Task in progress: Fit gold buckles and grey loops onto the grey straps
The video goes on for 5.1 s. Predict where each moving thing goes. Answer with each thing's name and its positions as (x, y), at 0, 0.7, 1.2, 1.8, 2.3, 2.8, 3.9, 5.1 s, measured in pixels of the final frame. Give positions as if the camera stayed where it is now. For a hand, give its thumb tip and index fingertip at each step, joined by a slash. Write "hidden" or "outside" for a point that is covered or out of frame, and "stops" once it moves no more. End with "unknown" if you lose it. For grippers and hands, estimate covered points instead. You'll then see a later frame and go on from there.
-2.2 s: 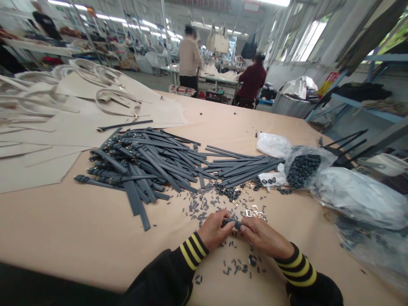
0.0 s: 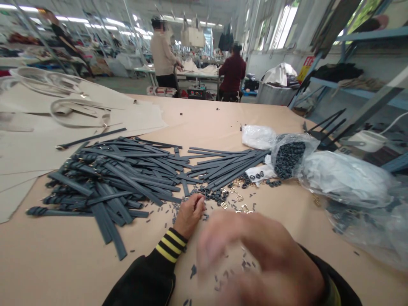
grey strap: hidden (222, 185) (212, 207) (215, 211) (216, 213) (218, 212) (220, 201) (217, 208)
left hand: (204, 200)/(206, 200) (202, 198)/(204, 195) (206, 202)/(204, 210) (209, 202)/(207, 210) (210, 203)/(208, 211) (212, 208)/(212, 207) (206, 199)/(210, 199) (216, 210)/(212, 213)

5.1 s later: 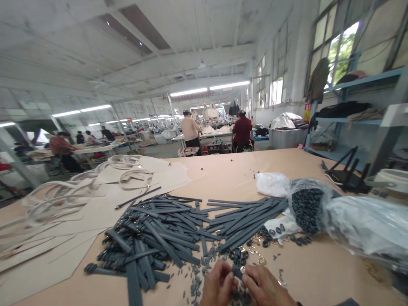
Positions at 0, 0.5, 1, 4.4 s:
grey strap: (237, 272) (237, 286) (237, 294) (240, 279)
left hand: (236, 274)/(233, 279) (236, 283)/(232, 291) (228, 285)/(227, 299) (236, 290)/(241, 289)
right hand: (246, 276)/(248, 291) (244, 288)/(246, 298) (246, 301)/outside (247, 289)/outside

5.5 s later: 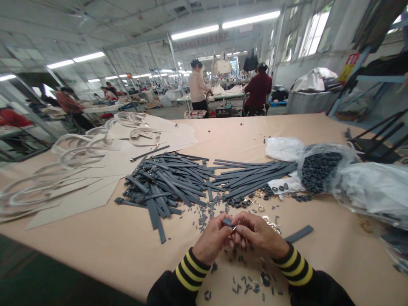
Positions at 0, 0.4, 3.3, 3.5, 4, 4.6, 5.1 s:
grey strap: (228, 224) (229, 221) (239, 234) (240, 230) (244, 231) (261, 233) (254, 230)
left hand: (236, 223)/(235, 226) (227, 216)/(227, 221) (233, 223)/(231, 232) (233, 218)/(231, 227) (240, 225)/(238, 232) (240, 225)/(238, 231) (238, 222)/(237, 228)
right hand: (236, 226)/(234, 227) (236, 229)/(234, 234) (235, 241)/(236, 242) (236, 236)/(241, 240) (242, 236)/(245, 243) (253, 199)/(251, 203) (251, 192)/(251, 193)

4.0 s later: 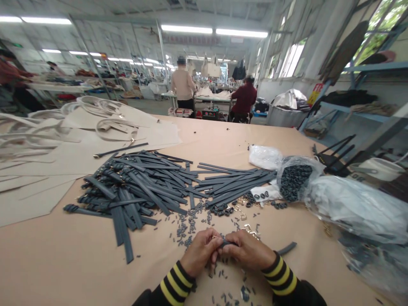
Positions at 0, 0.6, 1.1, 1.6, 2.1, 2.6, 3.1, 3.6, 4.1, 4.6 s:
grey strap: (227, 243) (244, 245) (237, 242) (235, 240) (231, 238) (234, 239) (234, 239) (234, 240) (237, 239) (229, 245)
small grey loop: hidden hidden (233, 204) (230, 239) (225, 240) (224, 240) (223, 239) hidden hidden hidden
left hand: (223, 237)/(220, 245) (223, 237)/(220, 244) (221, 234)/(219, 240) (222, 235)/(220, 242) (221, 236)/(218, 241) (222, 239)/(220, 244) (221, 234)/(219, 246) (216, 231)/(217, 246) (221, 236)/(218, 241) (221, 237)/(217, 244)
right hand: (225, 250)/(227, 257) (238, 208)/(235, 212) (235, 200)/(235, 201) (229, 240)/(233, 243) (227, 238)/(231, 237) (224, 241)/(227, 240) (224, 239)/(223, 236) (214, 238)/(221, 244) (225, 242)/(221, 242) (232, 252)/(235, 265)

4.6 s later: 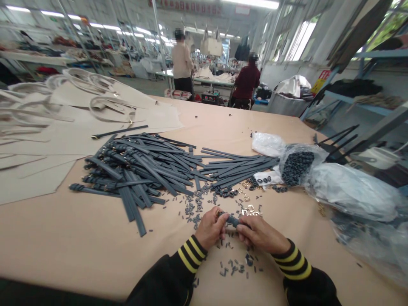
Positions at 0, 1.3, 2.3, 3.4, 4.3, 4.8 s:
grey strap: hidden hidden hidden (228, 182) (227, 209) (235, 212)
left hand: (228, 214)/(224, 221) (230, 219)/(227, 224) (229, 217)/(226, 224) (219, 200)/(220, 202) (218, 199)/(217, 205) (212, 195)/(211, 202)
right hand: (239, 227)/(241, 238) (234, 226)/(239, 238) (229, 225)/(228, 236) (235, 182)/(233, 183) (234, 210)/(231, 216) (243, 221)/(248, 229)

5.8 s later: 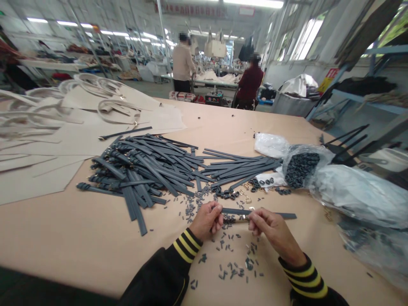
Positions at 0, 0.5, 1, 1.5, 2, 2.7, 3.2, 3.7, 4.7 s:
grey strap: (249, 213) (245, 211) (225, 214) (226, 215) (227, 213) (226, 208) (226, 214) (228, 214) (227, 209)
right hand: (252, 216)/(250, 222) (233, 208)/(228, 206) (227, 217)/(226, 222) (228, 213)/(226, 220) (231, 213)/(222, 215) (231, 211)/(227, 214) (231, 213)/(226, 218) (235, 213)/(229, 216) (232, 211)/(235, 220)

